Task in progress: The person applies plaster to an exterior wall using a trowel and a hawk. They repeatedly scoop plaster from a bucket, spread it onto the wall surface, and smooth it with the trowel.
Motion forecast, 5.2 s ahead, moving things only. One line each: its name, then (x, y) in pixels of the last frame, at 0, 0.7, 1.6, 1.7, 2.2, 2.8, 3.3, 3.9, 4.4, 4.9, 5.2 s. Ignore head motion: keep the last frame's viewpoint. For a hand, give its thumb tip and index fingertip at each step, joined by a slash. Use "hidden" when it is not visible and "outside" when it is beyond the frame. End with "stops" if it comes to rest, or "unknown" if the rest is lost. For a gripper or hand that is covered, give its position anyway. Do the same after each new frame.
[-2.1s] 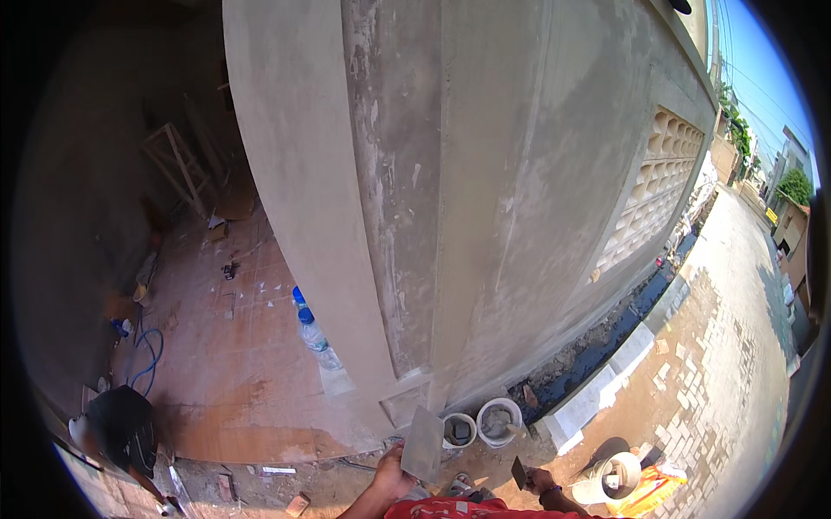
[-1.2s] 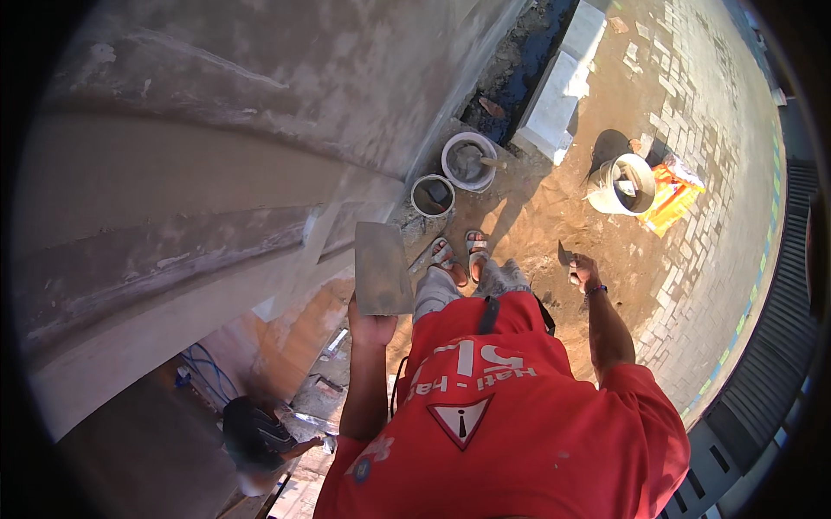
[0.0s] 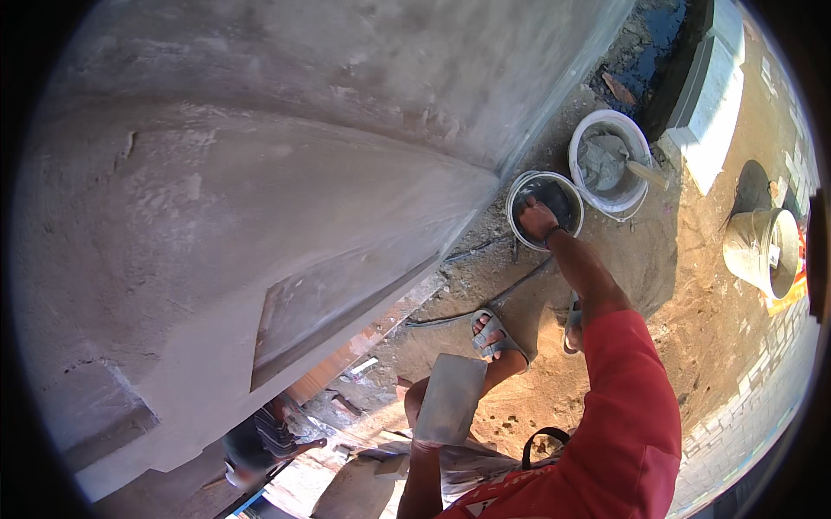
large rectangular plastering float: (449, 400) hidden (417, 469) (418, 472) (425, 478) (446, 483) (467, 476) (436, 488) (389, 482) (392, 485) (376, 478)
small rectangular finishing trowel: (531, 204) (719, 257) hidden hidden hidden hidden hidden hidden hidden hidden hidden
left hand: (435, 388)/(449, 379) (418, 372)/(463, 361) (372, 441)/(412, 452) (371, 444)/(411, 455) (382, 447)/(421, 464) (388, 454)/(439, 455) (406, 440)/(460, 450) (375, 452)/(425, 463) (329, 465)/(383, 445) (320, 462)/(377, 438) (301, 451)/(354, 424)
right hand: (526, 221)/(526, 218) (736, 238)/(721, 213) unknown

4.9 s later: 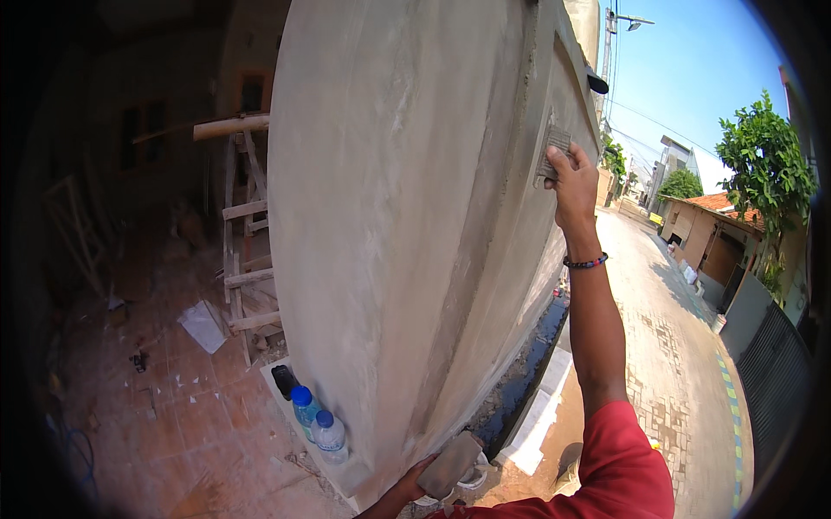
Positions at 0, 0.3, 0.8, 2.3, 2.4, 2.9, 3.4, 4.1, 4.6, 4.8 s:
large rectangular plastering float: (449, 466) (447, 463) (451, 461) (453, 468) (455, 466) (454, 460) (455, 459) (467, 460) (467, 468) (465, 472)
small rectangular finishing trowel: (553, 152) (559, 38) (588, 127) (559, 48) (547, 53) (558, 43) (565, 83) (590, 126) (562, 36) (549, 43)
left hand: (436, 463)/(446, 456) (432, 461)/(442, 455) (439, 459)/(449, 453) (437, 463)/(452, 461) (439, 462)/(453, 459) (439, 455)/(451, 452) (442, 453)/(454, 452) (453, 454)/(467, 454) (450, 460)/(465, 462) (448, 464)/(464, 466)
right hand: (549, 147)/(552, 141) (553, 34)/(563, 26) (591, 134)/(603, 112) (558, 47)/(564, 33) (552, 50)/(565, 33) (558, 46)/(569, 37) (567, 80)/(581, 73) (595, 127)/(606, 127) (545, 25)/(575, 22) (534, 30)/(569, 27)

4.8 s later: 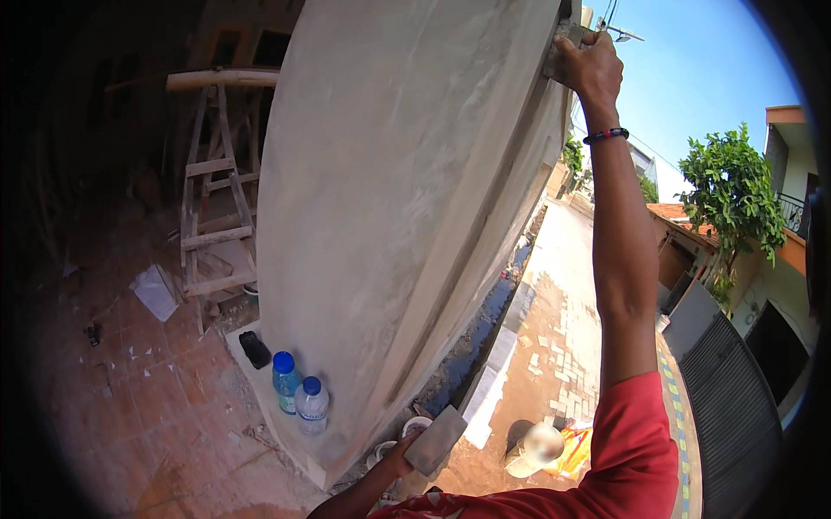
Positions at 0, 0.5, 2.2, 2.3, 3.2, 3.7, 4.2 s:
large rectangular plastering float: (436, 440) (429, 448) (413, 420) (413, 420) (426, 424) (440, 444) (430, 449)
small rectangular finishing trowel: (566, 53) (525, 215) (545, 158) (552, 140) (553, 176) (538, 139) (578, 98)
left hand: (419, 432)/(434, 433) (411, 438)/(425, 438) (406, 414)/(411, 410) (405, 415)/(411, 411) (414, 419)/(426, 420) (424, 437)/(439, 440) (417, 443)/(431, 444)
right hand: (558, 41)/(587, 44) (525, 217)/(543, 214) (549, 162)/(555, 146) (558, 143)/(563, 129) (562, 181)/(569, 178) (528, 136)/(553, 129) (569, 88)/(593, 90)

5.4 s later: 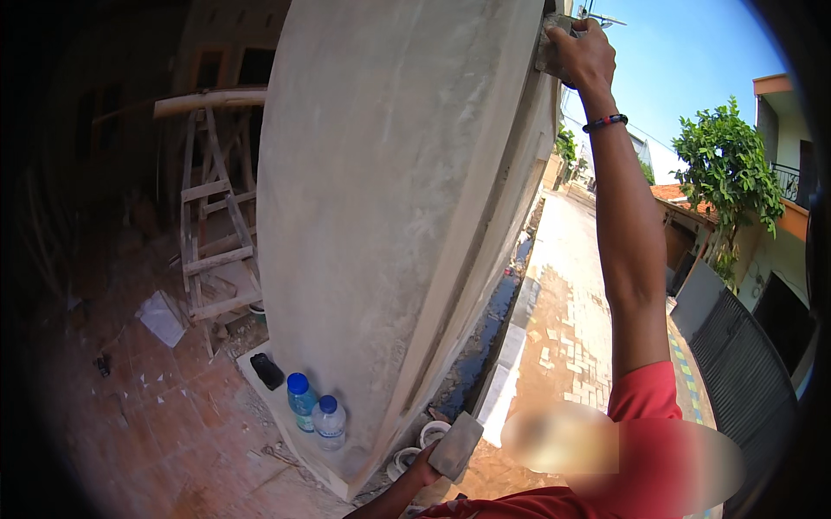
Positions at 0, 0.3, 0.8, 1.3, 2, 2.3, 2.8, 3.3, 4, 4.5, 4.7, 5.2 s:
large rectangular plastering float: (456, 446) (455, 446) (436, 446) (438, 437) (436, 435) (435, 438) (451, 443) (443, 454) (434, 440) (428, 433) (426, 436) (418, 428)
small rectangular finishing trowel: (557, 47) (537, 106) (563, 121) (506, 160) (491, 240) (534, 236) (542, 120) (508, 262) (513, 185) (522, 96) (487, 231) (546, 47)
left hand: (440, 442)/(455, 442) (441, 442)/(456, 442) (422, 444)/(437, 443) (422, 436)/(436, 436) (424, 432)/(434, 431) (422, 435)/(432, 433) (435, 439)/(449, 440) (428, 449)/(442, 449) (420, 437)/(432, 436) (416, 432)/(426, 431) (414, 435)/(424, 435) (408, 420)/(417, 421)
right hand: (549, 28)/(577, 25) (533, 95)/(560, 91) (572, 117)/(576, 110) (514, 161)/(523, 151) (497, 236)/(499, 225) (542, 234)/(534, 223) (532, 120)/(556, 106) (511, 262)/(521, 250) (525, 173)/(529, 166) (531, 99)/(537, 90) (495, 231)/(501, 212) (576, 43)/(579, 37)

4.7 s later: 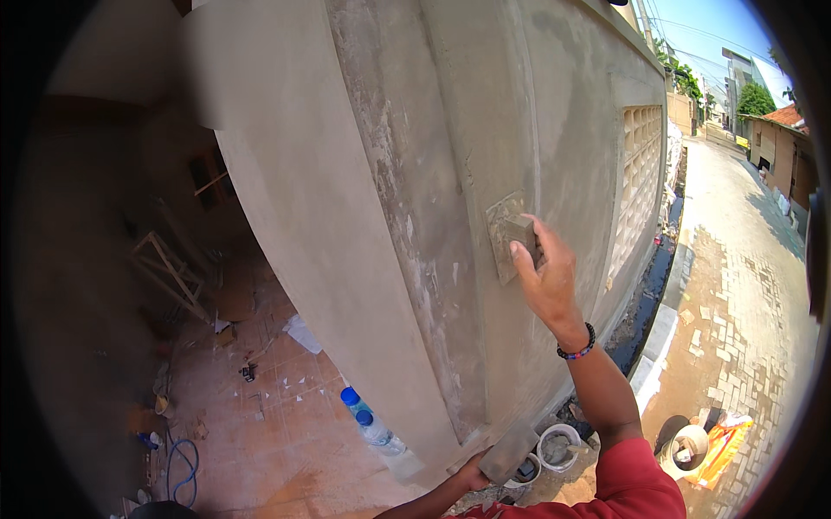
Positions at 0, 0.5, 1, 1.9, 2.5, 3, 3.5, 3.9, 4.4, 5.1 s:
large rectangular plastering float: (508, 452) (504, 442) (509, 441) (509, 447) (508, 445) (507, 445) (498, 452) (495, 452) (516, 455) (496, 470)
small rectangular finishing trowel: (513, 239) outside (534, 111) outside outside outside (492, 72) (542, 105) (508, 195) (510, 238)
left hand: (494, 449)/(508, 450) (494, 432)/(506, 434) (499, 434)/(511, 435) (499, 443)/(512, 443) (496, 441)/(510, 442) (495, 443)/(508, 444) (486, 447)/(501, 448) (481, 445)/(496, 445) (501, 452)/(514, 452) (482, 463)/(495, 463)
right hand: (522, 236)/(531, 208) outside (541, 105)/(542, 80) outside outside outside (520, 80)/(511, 53) (555, 110)/(560, 84) (521, 177)/(536, 154) (517, 246)/(532, 226)

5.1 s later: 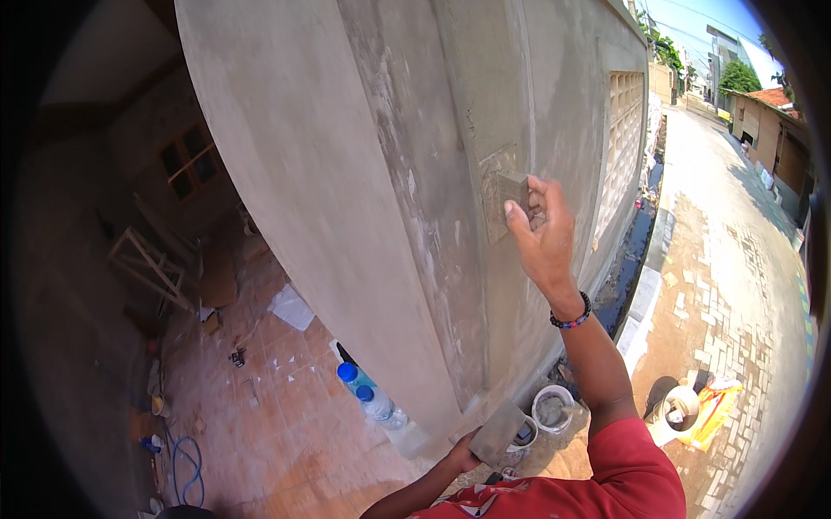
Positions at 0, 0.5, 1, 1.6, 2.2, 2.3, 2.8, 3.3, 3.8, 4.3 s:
large rectangular plastering float: (497, 435) (494, 436) (500, 435) (514, 444) (535, 447) (533, 442) (529, 418) (523, 416) stops
small rectangular finishing trowel: (506, 195) (565, 341) (591, 418) (592, 457) (610, 459) (605, 456) (585, 403) (562, 407) (557, 409) (566, 407)
left hand: (483, 429)/(496, 428) (480, 429)/(494, 429) (482, 436)/(500, 433) (502, 448)/(513, 444) (525, 445)/(536, 446) (524, 441)/(532, 442) (518, 423)/(526, 420) (513, 421)/(520, 417) stops
right hand: (514, 203)/(528, 182) (571, 334)/(569, 333) (601, 414)/(591, 413) (600, 448)/(599, 452) (615, 453)/(615, 457) (610, 449)/(609, 453) (585, 401)/(585, 404) (564, 405)/(564, 404) (560, 405)/(558, 404) (570, 402)/(563, 403)

